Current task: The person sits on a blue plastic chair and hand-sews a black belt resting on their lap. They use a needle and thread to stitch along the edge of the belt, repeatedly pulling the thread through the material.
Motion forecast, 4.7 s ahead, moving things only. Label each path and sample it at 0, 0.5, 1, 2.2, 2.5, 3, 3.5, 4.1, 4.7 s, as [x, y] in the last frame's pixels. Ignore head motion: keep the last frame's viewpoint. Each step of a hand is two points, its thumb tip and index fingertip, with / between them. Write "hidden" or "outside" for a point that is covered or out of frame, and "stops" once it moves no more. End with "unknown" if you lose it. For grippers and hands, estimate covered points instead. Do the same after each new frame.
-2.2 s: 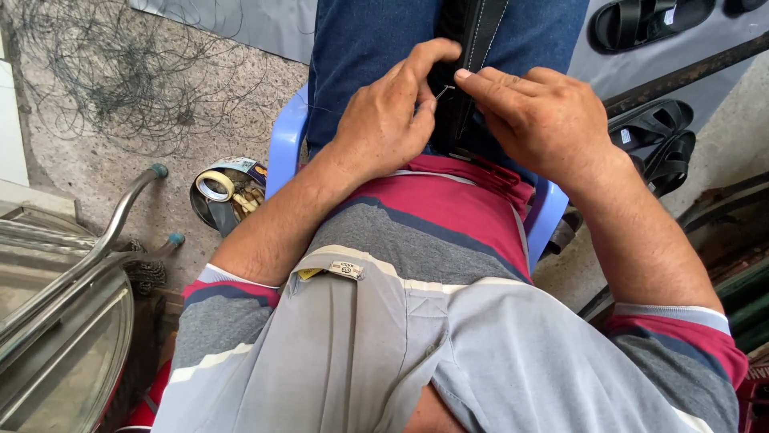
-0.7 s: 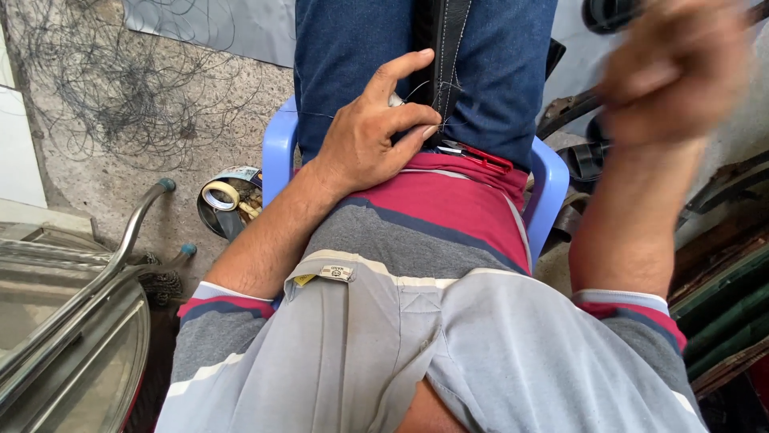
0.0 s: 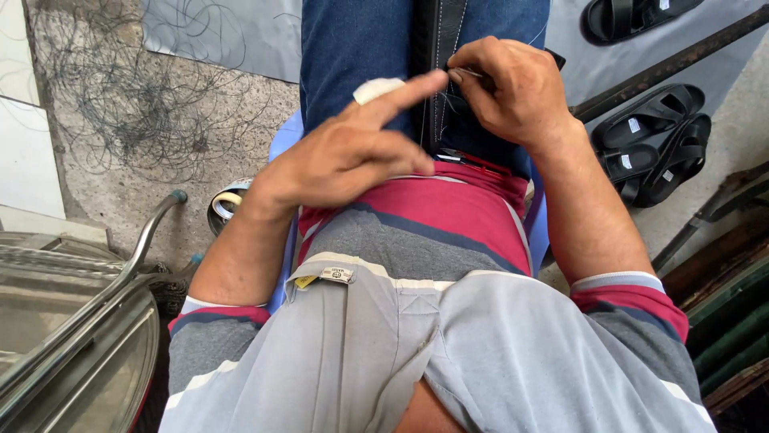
black stitched leather piece: [440, 60] [439, 72] [435, 74] [441, 84] [444, 81] [447, 79] [436, 76] [444, 74] [447, 67]
sewing awl needle: [471, 73] [475, 75] [481, 82] [454, 85] [454, 83] [454, 85] [447, 82] [453, 81] [523, 61]
thin white thread: [449, 96] [435, 95] [430, 90] [420, 93] [420, 93] [420, 93] [407, 107] [428, 88] [477, 83]
left hand: [404, 163]/[424, 170] [431, 116]/[416, 48] [386, 94]/[392, 83] [440, 114]/[433, 37] [444, 115]/[437, 35] [457, 115]/[446, 29] [384, 120]/[384, 124] [410, 100]/[433, 54] [463, 107]/[459, 38]
right hand: [456, 70]/[458, 62] [457, 69]/[458, 64] [478, 105]/[474, 72] [473, 93]/[452, 78] [477, 83]/[452, 76] [475, 76]/[464, 78] [473, 82]/[446, 63] [475, 90]/[453, 60] [561, 68]/[529, 23]

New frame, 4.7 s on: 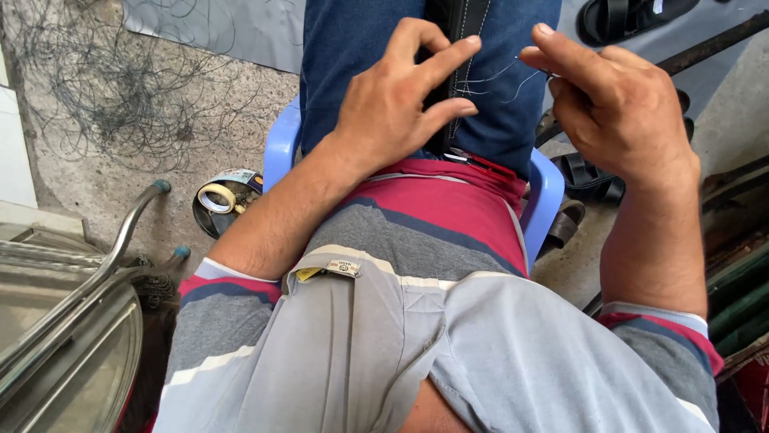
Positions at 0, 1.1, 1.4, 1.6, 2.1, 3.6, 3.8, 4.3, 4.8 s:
sewing awl needle: [535, 65] hidden hidden [495, 74] [489, 69] [461, 72] [460, 72] [469, 78] [465, 73]
thin white thread: [487, 84] [474, 99] [468, 91] [463, 95] [447, 90] [432, 83] stops
left hand: [471, 108]/[472, 38] [446, 115]/[448, 110] [417, 101]/[425, 57] [407, 106]/[414, 76] [390, 97]/[429, 53] [441, 104]/[446, 13] [440, 103]/[445, 14] [457, 105]/[462, 23] [462, 105]/[465, 20]
right hand: [571, 73]/[545, 27] [608, 46]/[623, 66] [571, 48]/[578, 16] [481, 76]/[483, 68] [470, 66]/[471, 56] [502, 78]/[465, 63] [501, 79]/[464, 64] [494, 77]/[469, 67] [482, 71]/[469, 72]

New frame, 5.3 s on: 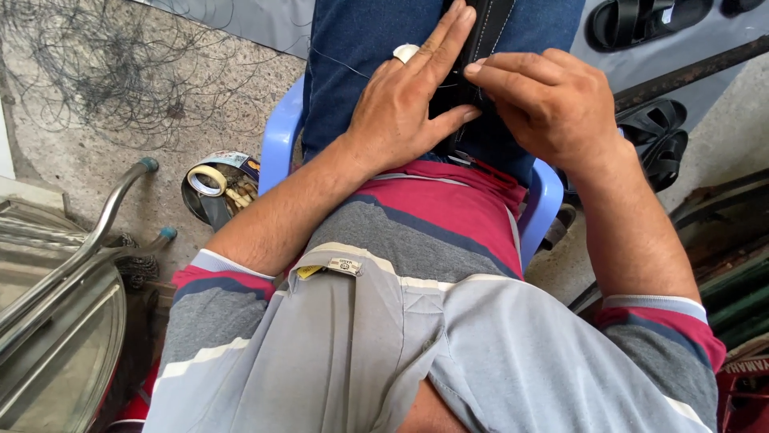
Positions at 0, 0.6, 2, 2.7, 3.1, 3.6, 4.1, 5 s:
sewing awl needle: [469, 73] [473, 85] [469, 80] [473, 79] [474, 80] [476, 83] [523, 117] hidden
thin white thread: [447, 85] [447, 85] [447, 85] [435, 92] [453, 89] [482, 89] [509, 90] [463, 94]
left hand: [473, 117]/[467, 16] [468, 118]/[468, 21] [460, 114]/[466, 17] [408, 106]/[410, 94] [434, 87]/[443, 78] [420, 93]/[482, 51] [480, 98]/[487, 77] [432, 104]/[444, 51]
right hand: [496, 79]/[472, 70] [501, 91]/[472, 79] [496, 83]/[469, 73] [483, 87]/[479, 68] [489, 87]/[473, 68] [516, 119]/[490, 70] [523, 131]/[522, 56] [727, 21]/[737, 7]

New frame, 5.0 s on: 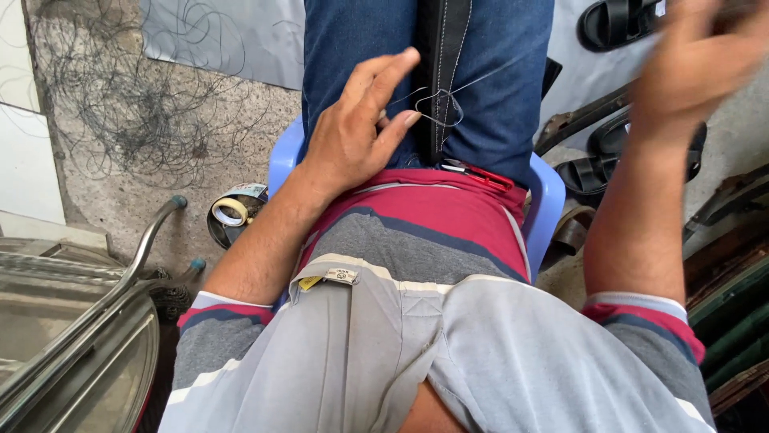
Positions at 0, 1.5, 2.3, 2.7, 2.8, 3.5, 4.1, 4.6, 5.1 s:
black stitched leather piece: [441, 72] [437, 77] [436, 80] [436, 88] [436, 88] [430, 81] [438, 81] [439, 76] [444, 68]
sewing awl needle: hidden [451, 82] [446, 81] [445, 85] [445, 86] [442, 78] [444, 81] [516, 53] [497, 68]
thin white thread: [442, 103] [387, 101] [419, 93] [419, 93] [419, 93] [404, 99] [418, 86] [473, 76] [460, 76]
left hand: [410, 115]/[412, 66] [329, 42]/[319, 16] [428, 106]/[427, 29] [439, 108]/[434, 33] [440, 109]/[436, 32] [380, 121]/[387, 121] [406, 97]/[428, 27] [441, 96]/[449, 30] [453, 77]/[454, 69]
right hand: [682, 6]/outside [488, 89]/[457, 74] [477, 90]/[449, 73] [474, 86]/[444, 78] [474, 84]/[446, 81] [465, 81]/[446, 66] [469, 85]/[442, 56] [551, 70]/[517, 32] [471, 70]/[469, 68]

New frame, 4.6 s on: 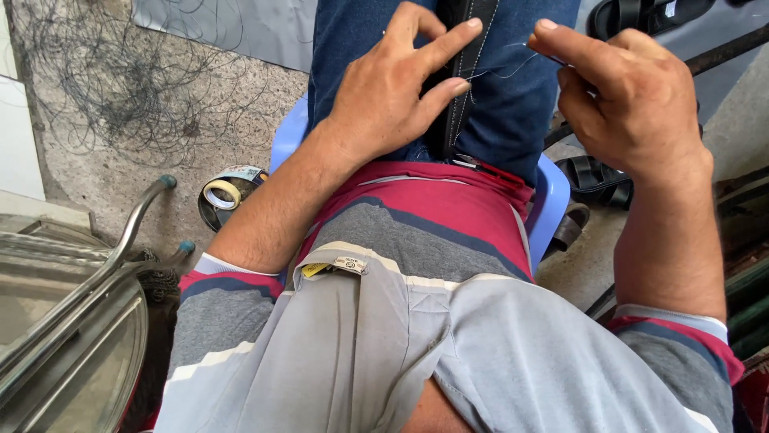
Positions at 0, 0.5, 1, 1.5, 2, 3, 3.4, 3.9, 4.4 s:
sewing awl needle: [541, 51] [519, 65] [481, 82] [487, 74] [492, 65] [503, 56] [469, 63] stops
thin white thread: [495, 72] [483, 71] [460, 88] [455, 97] [457, 84] [433, 74] stops
left hand: [459, 91]/[475, 22] [475, 72]/[476, 64] [455, 106]/[457, 97] [431, 114]/[441, 101] [421, 115]/[424, 115] [368, 53]/[382, 63] [428, 80]/[433, 3] [448, 95]/[458, 9] [462, 95]/[468, 11]
right hand: [575, 70]/[544, 29] [492, 66]/[490, 63] [475, 98]/[483, 90] [764, 58]/[737, 60] [475, 62]/[478, 54] [493, 86]/[490, 41] [508, 69]/[476, 57] [505, 71]/[474, 55] [495, 63]/[478, 59]

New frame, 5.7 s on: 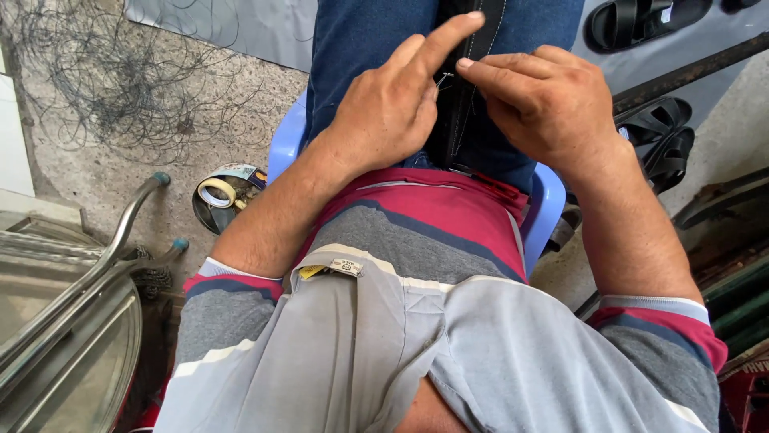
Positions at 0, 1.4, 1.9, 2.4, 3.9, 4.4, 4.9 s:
black stitched leather piece: [464, 75] [465, 73] [462, 69] [464, 67] [465, 74] [472, 75] [474, 61]
sewing awl needle: [461, 75] [508, 98] [507, 74] [515, 63] [476, 67] [481, 70] [480, 60]
thin white thread: [441, 81] [468, 94] [475, 93] [449, 82] stops
left hand: [426, 96]/[468, 24] [452, 118]/[457, 112] [418, 98]/[428, 54] [437, 117]/[457, 66] [452, 101]/[462, 17] [470, 104]/[475, 20] [471, 101]/[475, 10]
right hand: [491, 82]/[462, 67] [491, 101]/[495, 99] [502, 70]/[506, 51] [493, 63]/[488, 52] [520, 75]/[481, 58] [509, 74]/[485, 61] [495, 58]/[490, 54]

